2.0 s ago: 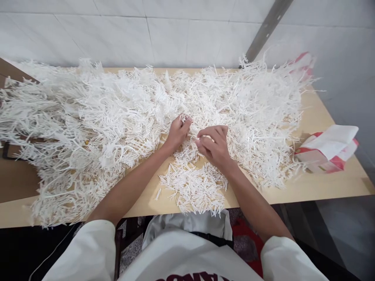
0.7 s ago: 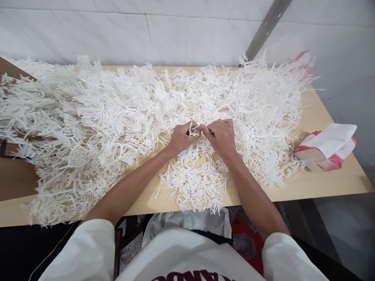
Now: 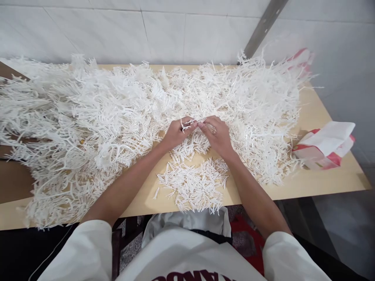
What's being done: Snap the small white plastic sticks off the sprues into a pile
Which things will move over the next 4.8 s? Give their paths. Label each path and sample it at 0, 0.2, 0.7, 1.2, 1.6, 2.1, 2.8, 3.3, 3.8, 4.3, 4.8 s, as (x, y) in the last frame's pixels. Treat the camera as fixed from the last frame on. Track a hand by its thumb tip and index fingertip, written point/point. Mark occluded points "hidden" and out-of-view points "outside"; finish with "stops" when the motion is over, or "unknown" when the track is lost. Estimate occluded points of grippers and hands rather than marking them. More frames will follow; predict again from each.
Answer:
white branched plastic sprue: (187, 125) (190, 130) (194, 131) (186, 122) (189, 125) (193, 128) (186, 123) (180, 117) (187, 123) (184, 122) (183, 120)
left hand: (198, 124)/(194, 129) (198, 129)/(191, 134) (202, 130)/(194, 135) (194, 118)/(189, 127) (199, 125)/(193, 131) (201, 127)/(193, 133) (198, 122)/(195, 128) (192, 114)/(187, 123) (198, 122)/(193, 129) (196, 120)/(192, 126) (195, 117)/(190, 124)
right hand: (200, 124)/(200, 124) (199, 128)/(203, 133) (202, 129)/(206, 134) (201, 128)/(197, 123) (200, 124)/(201, 128) (200, 127)/(201, 131) (198, 127)/(196, 128) (191, 136)/(193, 142) (196, 129)/(198, 134) (203, 124)/(199, 121) (190, 138)/(193, 144)

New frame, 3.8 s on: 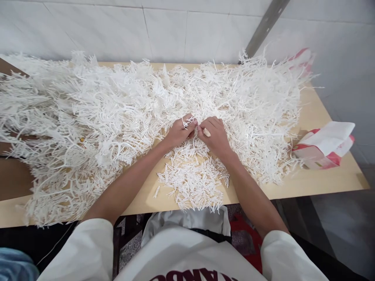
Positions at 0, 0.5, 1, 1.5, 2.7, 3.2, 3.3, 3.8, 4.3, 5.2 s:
white branched plastic sprue: hidden hidden hidden hidden (193, 121) (197, 123) (201, 125) (198, 129) (195, 127) (193, 131)
left hand: (199, 121)/(194, 128) (197, 118)/(193, 124) (196, 116)/(191, 122) (180, 105)/(194, 119) (203, 124)/(194, 120) (197, 131)/(200, 122) (204, 134)/(206, 122) (207, 123)/(203, 126) (202, 122)/(198, 124) (202, 127)/(202, 126)
right hand: (197, 127)/(198, 133) (204, 123)/(200, 119) (191, 136)/(194, 143) (222, 113)/(217, 102) (203, 127)/(205, 117) (207, 120)/(205, 116) (207, 120)/(205, 116) (208, 118)/(206, 120) (213, 115)/(207, 112) (206, 119)/(205, 130)

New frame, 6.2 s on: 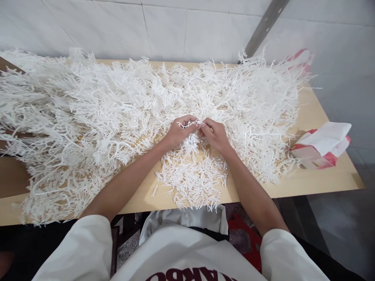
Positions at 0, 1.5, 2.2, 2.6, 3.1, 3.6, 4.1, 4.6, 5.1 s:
white branched plastic sprue: (190, 127) (191, 123) (191, 126) (192, 124) (194, 128) (197, 131) (198, 130) (200, 128) (197, 126)
left hand: (200, 124)/(199, 123) (198, 126)/(197, 119) (204, 136)/(193, 118) (203, 129)/(196, 121) (200, 126)/(201, 128) (200, 124)/(199, 129) (201, 126)/(201, 130) (203, 129)/(202, 118) (203, 127)/(198, 120)
right hand: (201, 123)/(202, 132) (203, 119)/(200, 115) (197, 126)/(194, 121) (198, 123)/(202, 125) (203, 118)/(204, 117) (201, 120)/(207, 119) (203, 119)/(210, 117) (210, 114)/(204, 115) (206, 121)/(205, 116)

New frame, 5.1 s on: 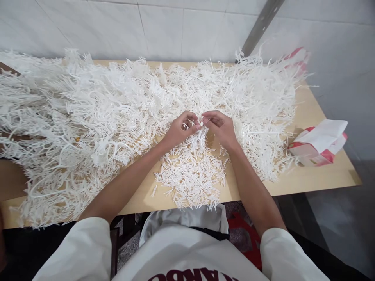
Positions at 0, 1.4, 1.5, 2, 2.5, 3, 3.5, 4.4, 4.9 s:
left hand: (201, 126)/(196, 120) (203, 126)/(198, 130) (203, 126)/(196, 130) (198, 126)/(197, 129) (197, 125)/(194, 129) (197, 124)/(194, 123) (195, 126)/(197, 126) (200, 127)/(198, 128) (198, 125)/(198, 125)
right hand: (204, 121)/(203, 116) (202, 119)/(200, 121) (199, 120)/(198, 121) (197, 122)/(197, 126) (198, 123)/(197, 124) (197, 124)/(198, 119) (195, 125)/(194, 124) (199, 127)/(195, 125) (201, 123)/(199, 122)

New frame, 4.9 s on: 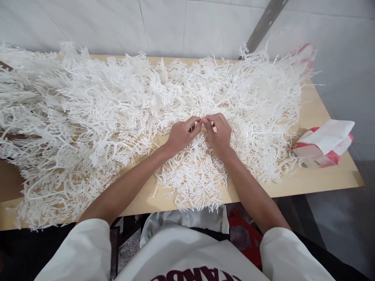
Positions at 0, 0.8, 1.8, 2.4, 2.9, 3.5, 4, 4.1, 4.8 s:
left hand: (201, 124)/(201, 124) (202, 120)/(202, 124) (196, 118)/(199, 112) (203, 129)/(201, 121) (197, 121)/(199, 118) (200, 125)/(200, 124) (199, 122)/(197, 123) (199, 122)/(198, 124) (193, 117)/(199, 116)
right hand: (205, 122)/(202, 122) (208, 117)/(201, 114) (205, 119)/(199, 115) (208, 118)/(204, 116) (201, 122)/(200, 118) (201, 124)/(206, 131) (202, 130)/(205, 133) (203, 130)/(205, 134) (205, 119)/(202, 117)

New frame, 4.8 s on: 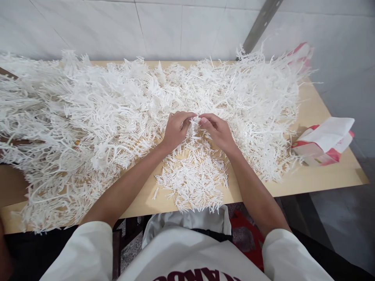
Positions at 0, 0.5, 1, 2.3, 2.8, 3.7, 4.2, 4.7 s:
white branched plastic sprue: (195, 123) (196, 126) (195, 130) (195, 125) (195, 127) (188, 132) (193, 129) (192, 126)
left hand: (191, 118)/(197, 117) (201, 124)/(200, 123) (200, 127)/(199, 128) (199, 125)/(198, 125) (200, 125)/(200, 127) (193, 121)/(193, 128) (198, 128)/(199, 130) (197, 126)/(195, 130)
right hand: (203, 120)/(199, 118) (204, 124)/(203, 124) (204, 131)/(207, 133) (199, 123)/(205, 129) (200, 125)/(204, 131) (205, 132)/(210, 140) (198, 125)/(201, 129) (197, 126)/(196, 133)

